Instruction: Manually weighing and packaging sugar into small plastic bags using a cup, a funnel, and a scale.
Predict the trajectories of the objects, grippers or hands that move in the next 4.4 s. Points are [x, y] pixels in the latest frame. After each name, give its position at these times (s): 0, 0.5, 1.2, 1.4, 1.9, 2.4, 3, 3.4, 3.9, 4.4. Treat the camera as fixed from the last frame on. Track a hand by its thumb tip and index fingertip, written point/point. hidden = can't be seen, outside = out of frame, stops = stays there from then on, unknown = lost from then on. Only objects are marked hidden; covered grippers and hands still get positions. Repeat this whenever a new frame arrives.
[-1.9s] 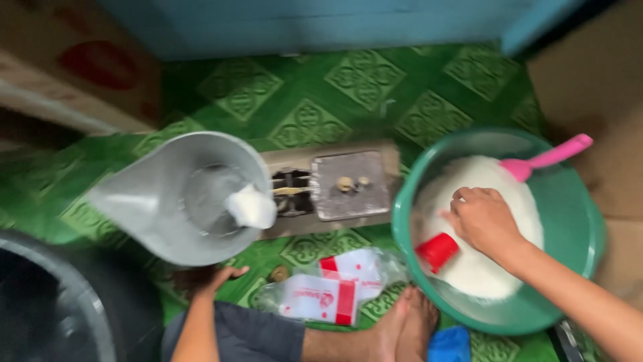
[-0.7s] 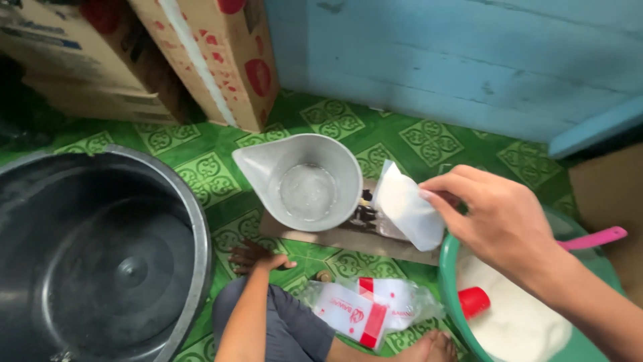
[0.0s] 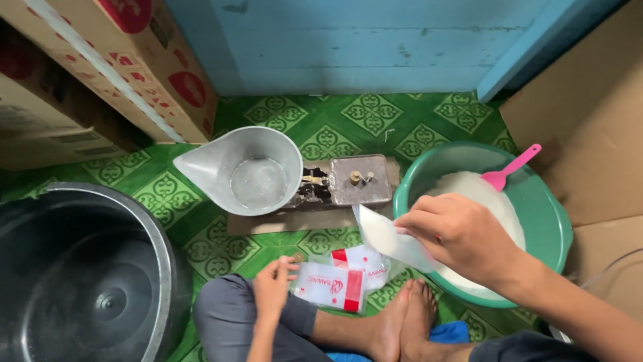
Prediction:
small clear plastic bag of sugar: [390, 238] [385, 271] [389, 277] [383, 280] [377, 263] [384, 259] [358, 221] [309, 157] [297, 161] [307, 167]
left hand: [285, 261]/[292, 262] [346, 231]/[383, 233] [360, 240]/[381, 255] [345, 240]/[380, 257] [371, 268]/[361, 250] [364, 263]/[382, 242] [321, 220]/[340, 196] [268, 152]/[281, 129] [270, 154]/[280, 139] [280, 163]/[288, 155]
right hand: [414, 237]/[402, 226] [395, 247]/[393, 247] [395, 241]/[400, 244] [389, 255]/[395, 256] [394, 255]/[396, 251] [395, 249]/[400, 250] [428, 224]/[434, 211] [399, 280]/[404, 278] [398, 277]/[406, 273] [392, 259]/[396, 262]

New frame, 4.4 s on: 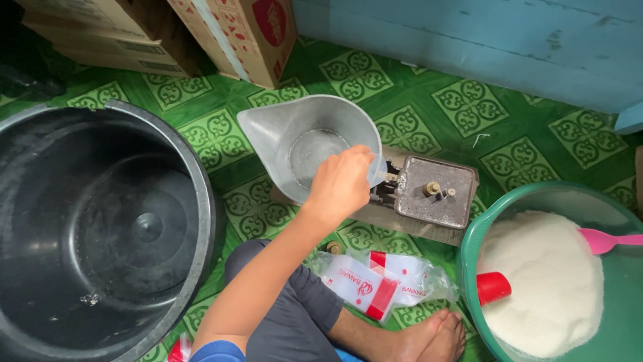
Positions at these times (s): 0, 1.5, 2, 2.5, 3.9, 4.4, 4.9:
small clear plastic bag of sugar: [376, 169] hidden [385, 173] [344, 179] stops
red plastic cup: [492, 288] [492, 288] [492, 288] [492, 288] [535, 289] [554, 286] [587, 223]
left hand: [352, 179]/[364, 171] [391, 152]/[396, 156] [395, 191]/[403, 184] [297, 270]/[295, 253] [282, 246]/[262, 243] [296, 239]/[266, 220] [294, 233]/[239, 212]
right hand: [444, 311]/[448, 315] [444, 314]/[450, 317] [443, 319]/[445, 318] [594, 279]/[590, 266] [537, 312]/[561, 293] [552, 306]/[577, 288] [610, 271]/[617, 213]

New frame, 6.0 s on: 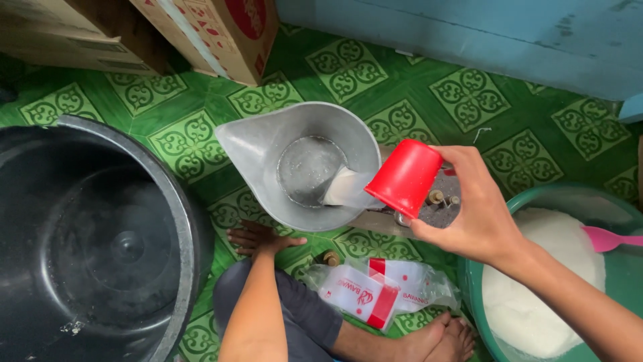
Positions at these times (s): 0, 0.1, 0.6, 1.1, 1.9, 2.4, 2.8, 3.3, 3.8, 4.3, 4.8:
red plastic cup: [405, 178] [400, 177] [391, 170] [384, 171] [389, 168] [388, 167] [388, 166] [387, 165] [386, 168] stops
right hand: [416, 219]/[431, 150] [411, 218]/[427, 149] [401, 210]/[418, 140] [397, 209]/[414, 140] [404, 206]/[421, 137] [403, 206]/[421, 136] [402, 205]/[421, 134] [401, 204]/[420, 134] [401, 206]/[416, 136] stops

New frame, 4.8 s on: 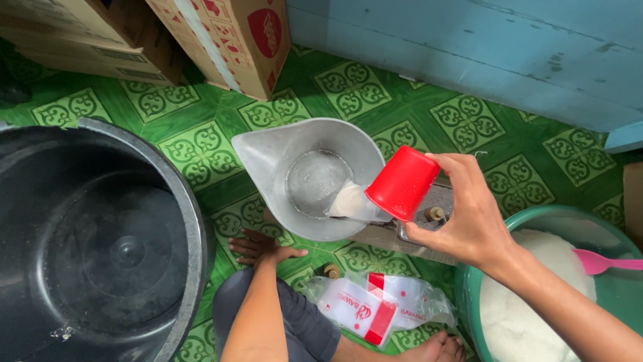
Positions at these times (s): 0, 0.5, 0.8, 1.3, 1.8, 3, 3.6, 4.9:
red plastic cup: [403, 183] [405, 182] [406, 183] [412, 176] [468, 204] [537, 292] [560, 295] [470, 192]
left hand: [304, 249]/[241, 231] [304, 249]/[241, 232] [304, 249]/[242, 231] [306, 249]/[244, 231] [303, 249]/[243, 229] [302, 254]/[289, 258] [306, 253]/[293, 258] [295, 250]/[234, 230]
right hand: [412, 221]/[430, 155] [414, 221]/[432, 154] [415, 220]/[432, 155] [422, 215]/[441, 154] [484, 242]/[498, 186] [527, 309]/[553, 288] [563, 320]/[580, 298] [476, 233]/[504, 170]

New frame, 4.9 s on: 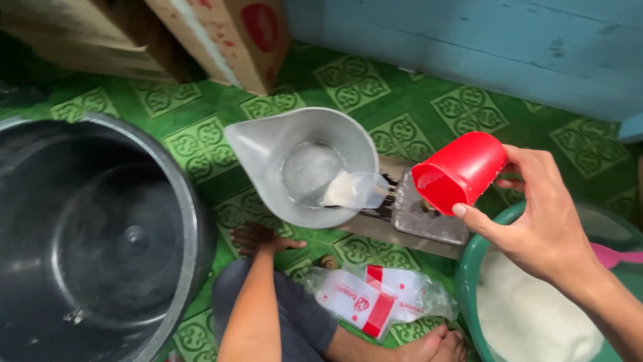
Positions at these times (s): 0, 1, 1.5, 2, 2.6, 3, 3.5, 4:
red plastic cup: [459, 173] [392, 163] [387, 165] [389, 165] [388, 165] [397, 162] [475, 199] [589, 283]
left hand: [301, 242]/[242, 223] [304, 241]/[243, 224] [304, 241]/[243, 224] [304, 241]/[243, 224] [305, 240]/[243, 224] [306, 241]/[245, 224] [303, 236]/[244, 221] [305, 246]/[290, 247]
right hand: [466, 212]/[493, 150] [399, 205]/[417, 138] [394, 207]/[412, 138] [395, 204]/[415, 138] [396, 206]/[414, 137] [406, 201]/[426, 140] [484, 229]/[505, 186] [567, 302]/[613, 281]

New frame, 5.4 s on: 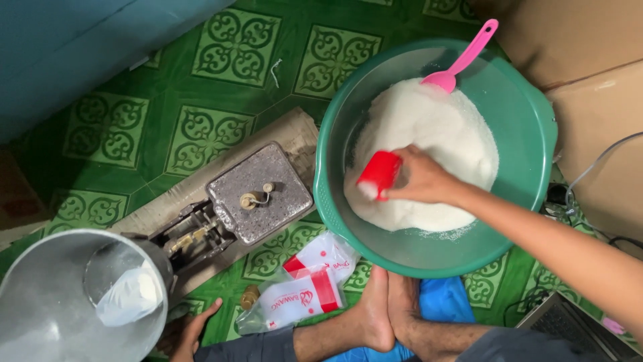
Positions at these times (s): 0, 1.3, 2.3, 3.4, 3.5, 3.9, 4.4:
red plastic cup: [380, 175] [114, 255] [26, 342] [16, 346] [20, 345] [15, 348] [9, 351]
left hand: [217, 302]/[208, 317] [212, 303]/[150, 336] [208, 305]/[149, 342] stops
right hand: [387, 197]/[394, 156] [158, 288]/[108, 214] [83, 359]/outside [79, 361]/outside [81, 360]/outside outside outside

